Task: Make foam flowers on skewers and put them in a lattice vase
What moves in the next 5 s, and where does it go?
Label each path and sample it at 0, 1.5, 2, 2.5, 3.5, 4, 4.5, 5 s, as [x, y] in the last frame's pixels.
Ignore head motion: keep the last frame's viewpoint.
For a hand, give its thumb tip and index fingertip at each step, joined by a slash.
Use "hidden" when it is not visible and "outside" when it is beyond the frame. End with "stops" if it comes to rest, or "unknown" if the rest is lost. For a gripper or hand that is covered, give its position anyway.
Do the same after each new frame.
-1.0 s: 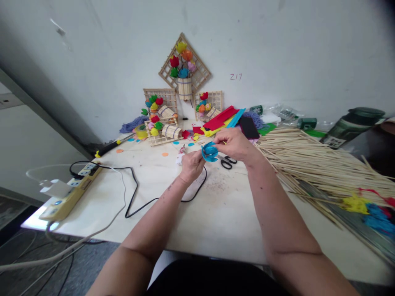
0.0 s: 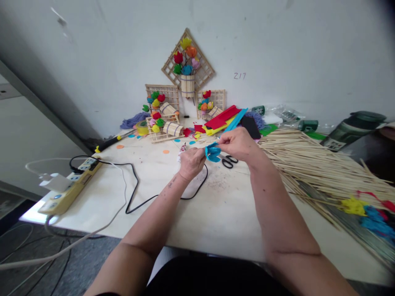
blue foam flower on a stem: [212, 153] [208, 145] [207, 144] [208, 144] [210, 145] [212, 144] stops
left hand: [205, 153]/[204, 157] [205, 151]/[206, 156] [205, 151]/[205, 155] [204, 150]/[203, 157] [206, 152]/[206, 156] [209, 153]/[206, 159] [211, 154]/[207, 161] [214, 156]/[213, 157]
right hand: [217, 145]/[221, 150] [214, 139]/[219, 146] [215, 140]/[215, 146] [216, 143]/[217, 148] [211, 143]/[212, 146] [219, 140]/[215, 143] stops

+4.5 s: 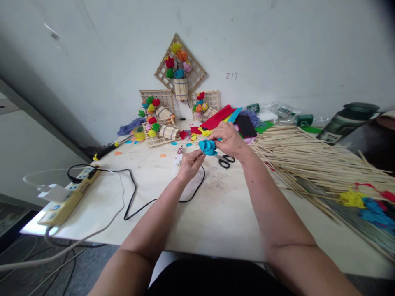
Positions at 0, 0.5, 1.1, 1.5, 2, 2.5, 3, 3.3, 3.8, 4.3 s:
left hand: [205, 156]/[202, 163] [208, 157]/[209, 158] [200, 154]/[201, 156] [196, 153]/[199, 155] [197, 152]/[200, 155] [198, 154]/[202, 156] [202, 154]/[203, 157] [203, 155]/[206, 156] [203, 154]/[206, 157] [206, 157]/[208, 161]
right hand: [213, 140]/[207, 145] [210, 142]/[205, 144] [209, 141]/[207, 142] [209, 145]/[207, 149] [208, 148]/[206, 152] [207, 147]/[206, 152] [206, 146]/[207, 151] [210, 141]/[210, 145] [209, 143]/[207, 146] [209, 145]/[208, 149]

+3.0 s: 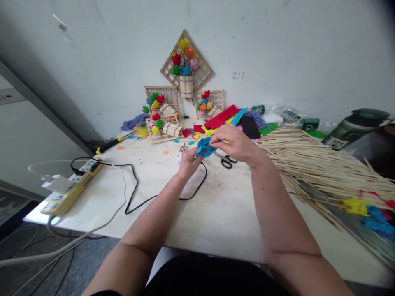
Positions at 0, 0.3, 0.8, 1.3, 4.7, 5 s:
blue foam flower on a stem: [206, 148] [208, 146] [208, 145] [209, 147] hidden [195, 152]
right hand: [211, 144]/[211, 149] [215, 139]/[215, 144] [214, 141]/[211, 144] [214, 144]/[212, 148] [202, 147]/[210, 154] [199, 148]/[205, 154]

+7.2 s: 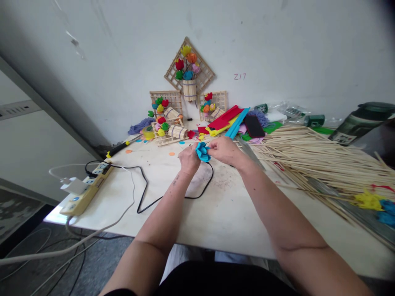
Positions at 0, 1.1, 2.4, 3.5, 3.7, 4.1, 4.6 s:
blue foam flower on a stem: [203, 152] hidden [184, 136] [203, 138] [190, 131] [165, 125] [174, 124]
short thin wooden stick: hidden [210, 138] [193, 162] hidden hidden hidden hidden
right hand: [210, 152]/[214, 156] [211, 140]/[212, 146] [196, 160]/[198, 165] [202, 152]/[199, 155] [200, 152]/[197, 153] [207, 153]/[206, 155] [201, 163]/[201, 158]

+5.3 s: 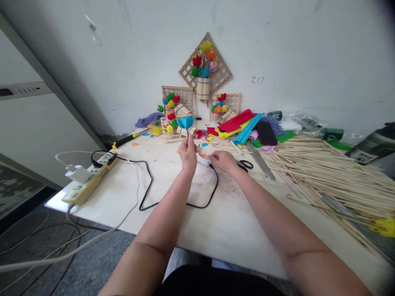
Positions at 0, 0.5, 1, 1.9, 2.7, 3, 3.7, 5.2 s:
blue foam flower on a stem: [186, 123] [193, 127] [195, 128] [199, 130] [211, 134] [216, 137] [207, 133] [208, 133]
small yellow foam piece: [210, 139] [210, 139] [210, 136] [215, 143] [223, 149] [225, 154] [223, 152] [219, 158]
left hand: [191, 134]/[197, 138] [198, 138]/[203, 142] [199, 138]/[204, 143] [209, 144]/[208, 145] [216, 153]/[213, 154] [218, 156]/[215, 157] [217, 154]/[213, 153] [215, 154]/[213, 152]
right hand: [209, 156]/[211, 159] [216, 142]/[211, 139] [214, 135]/[209, 134] [217, 140]/[217, 138] [219, 147]/[220, 150] [220, 154]/[219, 153] [219, 152]/[216, 149] [220, 156]/[216, 155]

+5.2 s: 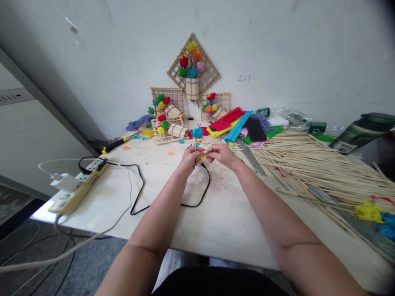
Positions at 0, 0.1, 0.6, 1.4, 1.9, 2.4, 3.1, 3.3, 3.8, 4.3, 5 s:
blue foam flower on a stem: [197, 133] [197, 133] [200, 133] [201, 134] [204, 136] [205, 137] [206, 137] [206, 138] [205, 139] [198, 136] [203, 136]
small yellow foam piece: [203, 157] [203, 157] [204, 156] [204, 156] [205, 157] [205, 157] [206, 157] [206, 158] [205, 159] [201, 155] [216, 148]
left hand: [205, 154]/[203, 151] [205, 154]/[203, 152] [205, 155]/[203, 150] [203, 151]/[204, 153] [206, 154]/[205, 156] [207, 156]/[206, 157] [206, 154]/[205, 157] [205, 154]/[204, 158] [206, 157]/[204, 159] [200, 154]/[201, 155] [201, 145]/[207, 152]
right hand: [209, 155]/[206, 155] [209, 154]/[206, 156] [205, 154]/[205, 154] [209, 153]/[211, 155] [209, 153]/[211, 155] [208, 153]/[210, 155] [208, 152]/[210, 155] [208, 153]/[211, 156] [207, 153]/[208, 157] [210, 150]/[203, 149] [212, 141]/[214, 143]

